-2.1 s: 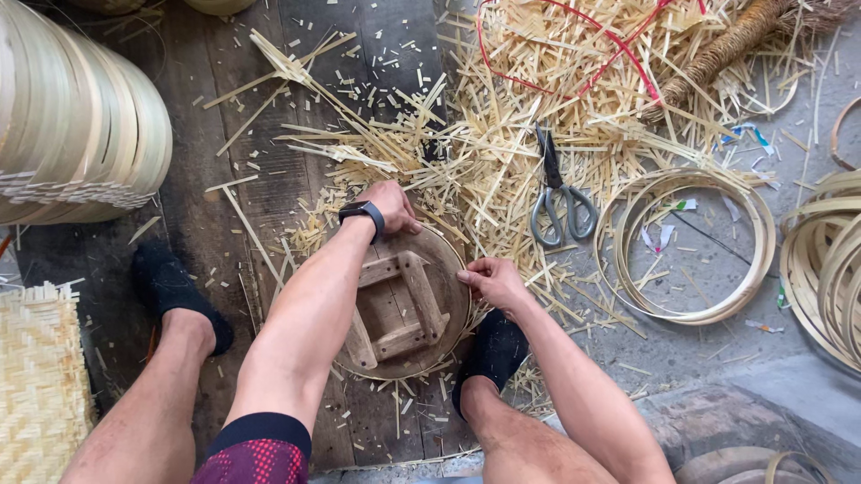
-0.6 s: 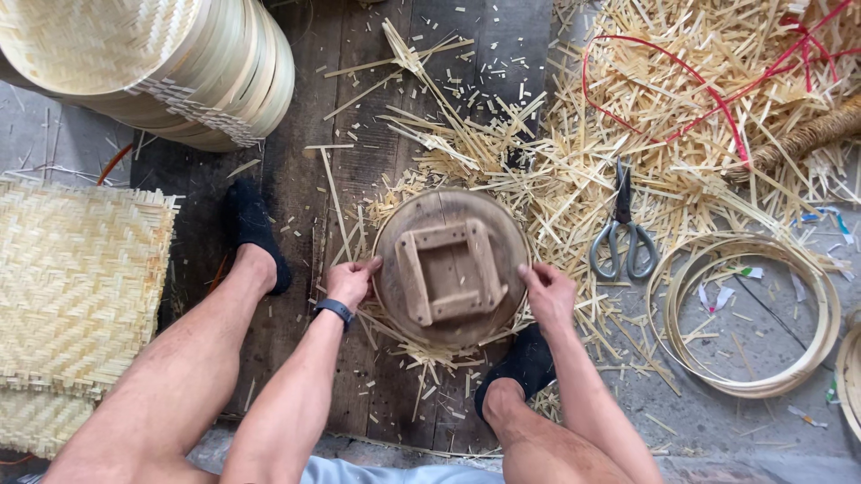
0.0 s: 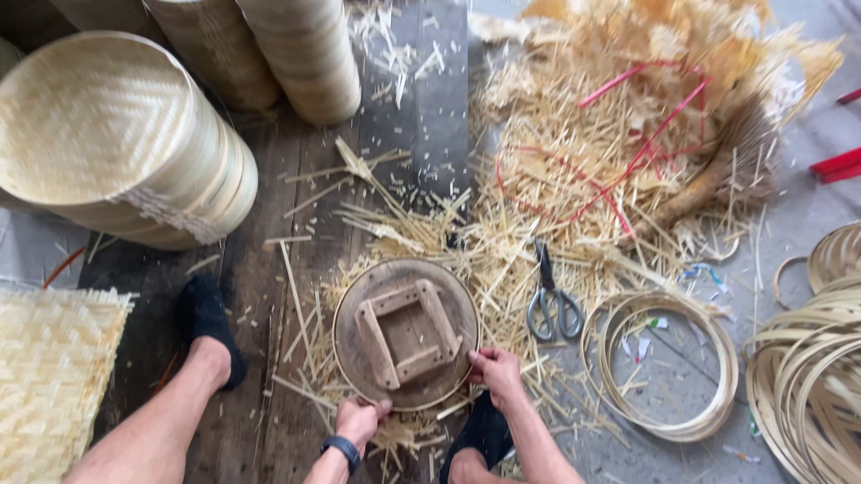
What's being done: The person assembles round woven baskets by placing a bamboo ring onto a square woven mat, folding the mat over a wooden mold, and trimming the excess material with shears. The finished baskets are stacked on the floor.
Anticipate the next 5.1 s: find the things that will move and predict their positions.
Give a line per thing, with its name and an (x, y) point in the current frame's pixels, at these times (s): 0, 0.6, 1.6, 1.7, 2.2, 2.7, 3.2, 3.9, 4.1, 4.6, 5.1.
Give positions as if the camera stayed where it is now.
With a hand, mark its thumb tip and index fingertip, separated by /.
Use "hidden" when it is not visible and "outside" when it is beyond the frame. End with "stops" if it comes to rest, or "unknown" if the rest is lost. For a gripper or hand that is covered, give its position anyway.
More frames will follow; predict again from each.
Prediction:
round wooden mold with square base: (406, 333) (406, 293) hidden hidden hidden (378, 296) stops
round woven bamboo basket: (406, 336) (390, 294) (377, 309) (383, 310) (383, 291) (137, 101) (23, 111) (23, 115) (19, 129) (12, 153) (12, 153)
square woven bamboo mat: (51, 383) (51, 383) (51, 383) (51, 383) (51, 383) (51, 383) (51, 383) (51, 383) (51, 383) outside outside
left hand: (387, 402)/(385, 405) (366, 321)/(345, 310) (308, 260)/(303, 271) (316, 263)/(312, 270) (451, 353)/(451, 321) (176, 190)/(201, 187) (111, 195)/(118, 171) (103, 197)/(114, 178) (108, 204)/(106, 180) (113, 389)/(40, 388) (103, 400)/(54, 394)
right hand: (471, 352)/(472, 354) (416, 278)/(410, 262) (486, 349)/(460, 353) (480, 363)/(472, 363) (469, 359)/(472, 369) (473, 353)/(477, 365) (476, 351)/(480, 360) (476, 346)/(481, 355) (478, 343)/(484, 356) (477, 336)/(481, 342) (477, 333)/(481, 340)

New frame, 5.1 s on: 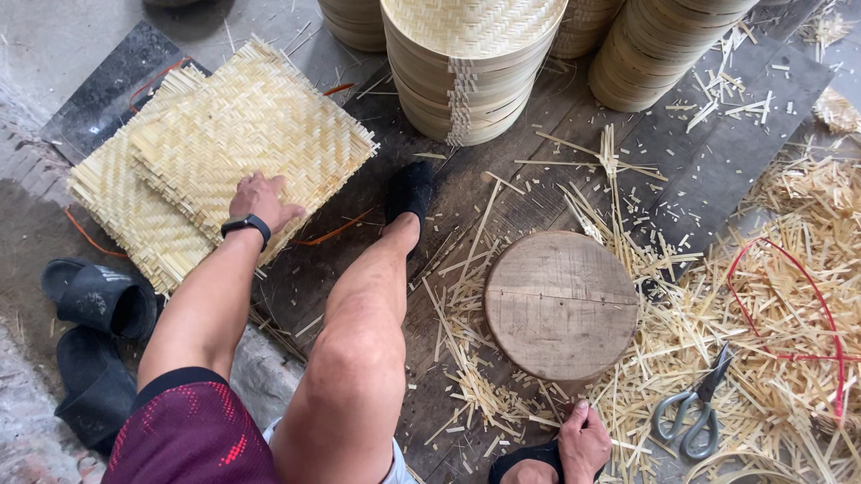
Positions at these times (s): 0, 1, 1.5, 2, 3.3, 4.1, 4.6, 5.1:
square woven bamboo mat: (253, 141) (251, 146) (250, 142) (251, 145) (566, 322) (531, 313) (573, 317) (546, 305)
left hand: (304, 211)/(280, 181) (306, 210)/(281, 183) (280, 191)/(282, 194) (307, 201)/(275, 171) (506, 358)/(519, 348) (475, 272)/(466, 261) (534, 326)/(530, 328) (499, 266)/(487, 257)
right hand: (581, 402)/(575, 409) (585, 401)/(577, 405) (584, 399)/(576, 404) (585, 401)/(576, 405) (632, 420)/(615, 393) (590, 374)/(618, 377) (528, 345)/(546, 322) (530, 340)/(558, 313)

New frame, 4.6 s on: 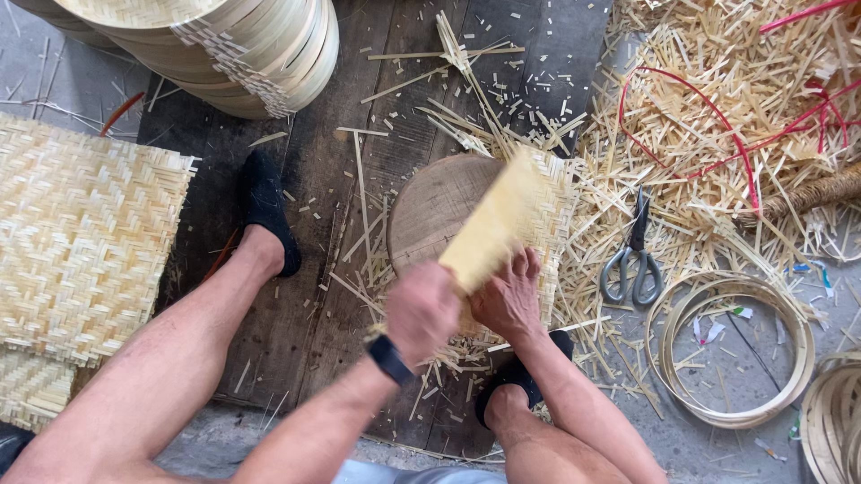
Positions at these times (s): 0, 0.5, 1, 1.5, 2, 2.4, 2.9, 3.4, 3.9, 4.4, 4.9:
square woven bamboo mat: (504, 231) (476, 231) (459, 246) (448, 246) (474, 238) stops
thin bamboo ring: hidden hidden hidden (763, 386) (612, 325) (567, 289) (533, 273) (533, 247) (486, 231) (463, 234) (465, 238)
left hand: (454, 283)/(450, 286) (403, 226)/(386, 223) (397, 235)/(385, 224) (386, 240)/(362, 217) (494, 171)/(511, 196) (436, 206)/(461, 221) (420, 172)/(413, 212) (408, 185)/(406, 225) (385, 201)/(393, 192) (386, 225)/(380, 218) (388, 229)/(380, 220)
right hand: (471, 285)/(479, 253) (466, 286)/(481, 245) (592, 291)/(618, 277) (694, 415)/(691, 415) (791, 445)/(773, 412) (733, 276)/(722, 239) (679, 270)/(669, 240) (694, 269)/(666, 242) (581, 254)/(589, 243) (540, 254)/(551, 240) (541, 255)/(549, 245)

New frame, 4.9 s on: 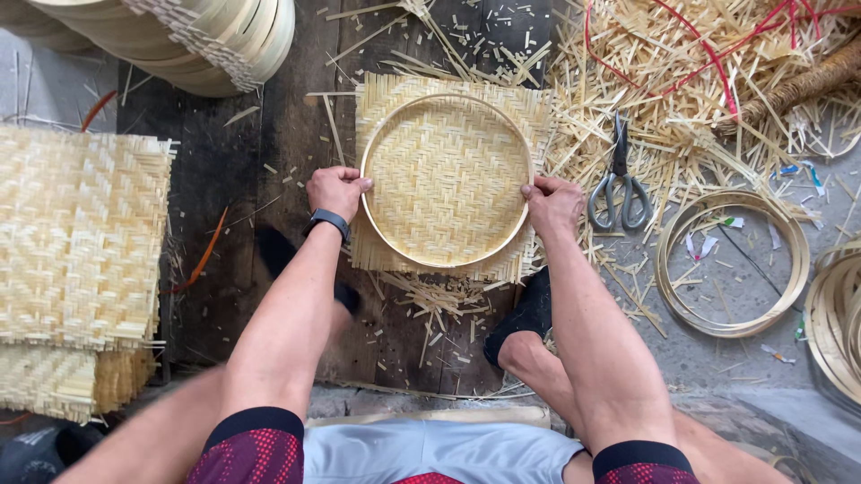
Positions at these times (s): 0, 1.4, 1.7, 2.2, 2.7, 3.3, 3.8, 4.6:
square woven bamboo mat: (449, 177) (461, 163) (456, 176) (454, 178) (452, 190) (454, 194) (450, 205) (470, 158)
thin bamboo ring: (447, 180) (463, 178) (459, 184) (456, 189) (452, 194) (454, 202) (457, 207) (470, 164)
left hand: (368, 182)/(358, 174) (450, 87)/(452, 79) (452, 93)/(450, 91) (450, 89)/(451, 93) (453, 91)/(438, 110) (450, 95)/(423, 76) (375, 136)/(380, 165) (374, 162)/(368, 172)
right hand: (526, 187)/(533, 176) (410, 255)/(416, 206) (410, 252)/(418, 211) (472, 102)/(480, 82) (502, 86)/(507, 101) (457, 54)/(449, 56) (392, 111)/(441, 127) (667, 199)/(689, 191)

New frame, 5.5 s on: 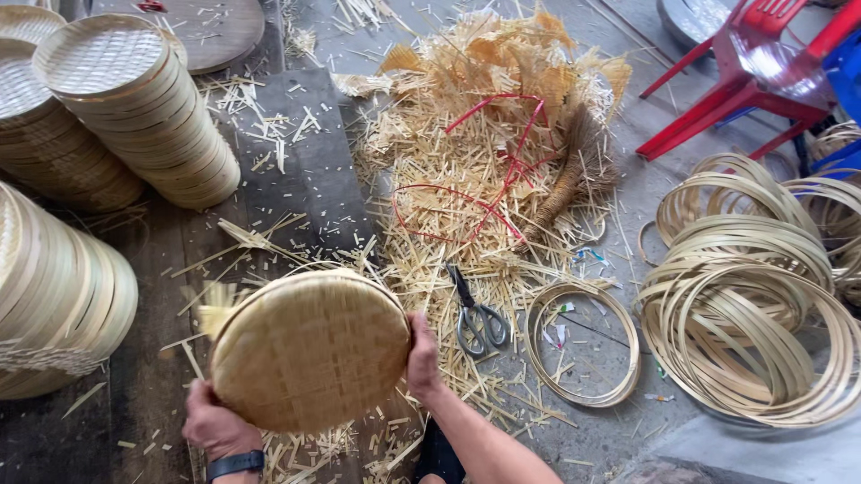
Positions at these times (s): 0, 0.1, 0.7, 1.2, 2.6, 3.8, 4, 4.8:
square woven bamboo mat: (309, 352) (308, 357) (332, 382) (343, 378) (329, 388) (328, 385) (327, 384) (327, 394)
thin bamboo ring: (309, 348) (308, 354) (334, 385) (344, 381) (329, 386) (326, 384) (325, 383) (326, 392)
gray-handled metal shears: (472, 312) (472, 312) (472, 312) (472, 312) (465, 325) (434, 356) (409, 346) (419, 347)
left hand: (200, 389)/(219, 394) (198, 362)/(221, 371) (312, 392)/(263, 386) (325, 399)/(279, 363) (384, 387)/(345, 347) (362, 416)/(358, 359) (361, 416)/(359, 360) (336, 446)/(364, 398)
right hand: (424, 312)/(391, 325) (438, 305)/(410, 309) (360, 369)/(370, 327) (367, 368)/(354, 325) (468, 354)/(481, 338) (435, 353)/(446, 353) (416, 351)/(428, 335) (419, 353)/(433, 334)

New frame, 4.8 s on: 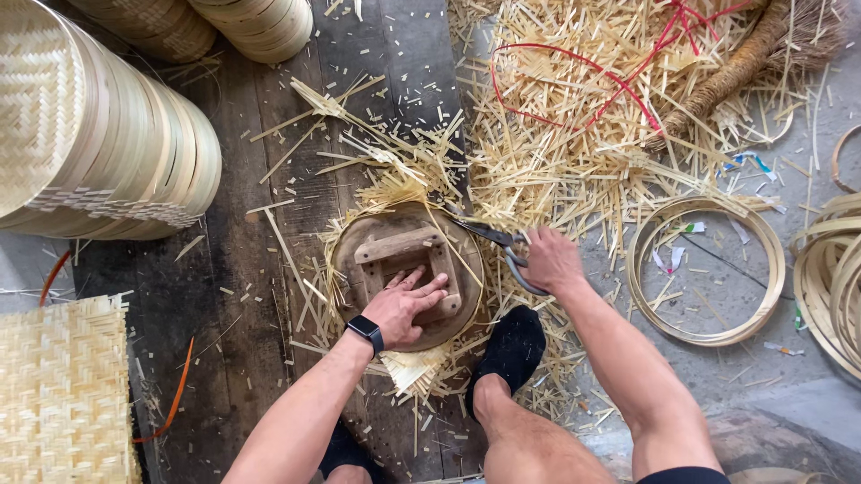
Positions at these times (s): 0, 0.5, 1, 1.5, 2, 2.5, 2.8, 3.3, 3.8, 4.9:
round wooden mold with square base: (408, 276) (407, 281) (405, 278) (401, 284) (403, 292) (402, 294) (400, 296) (397, 295) (395, 296) (388, 292)
square woven bamboo mat: (408, 280) (406, 283) (404, 280) (399, 287) (401, 294) (399, 295) (398, 297) (395, 295) (392, 294) (388, 288)
thin bamboo ring: (408, 277) (407, 282) (405, 279) (402, 285) (403, 294) (402, 294) (400, 296) (397, 295) (395, 296) (388, 292)
gray-handled metal shears: (510, 243) (499, 240) (498, 237) (470, 232) (468, 233) (486, 257) (490, 254) (490, 249) (477, 246) (453, 239)
left hand: (412, 329)/(444, 292) (465, 309)/(424, 265) (442, 332)/(427, 275) (418, 344)/(423, 287) (396, 355)/(424, 301) (458, 303)/(404, 260) (456, 305)/(404, 260) (442, 328)/(416, 266) (425, 346)/(423, 279) (437, 321)/(400, 270)
right hand: (510, 255)/(531, 238) (502, 251)/(524, 235) (501, 245)/(520, 232) (484, 244)/(502, 224) (481, 247)/(493, 220) (492, 277)/(515, 255) (507, 267)/(521, 262) (502, 256)/(518, 247) (491, 259)/(504, 237) (470, 250)/(490, 231)

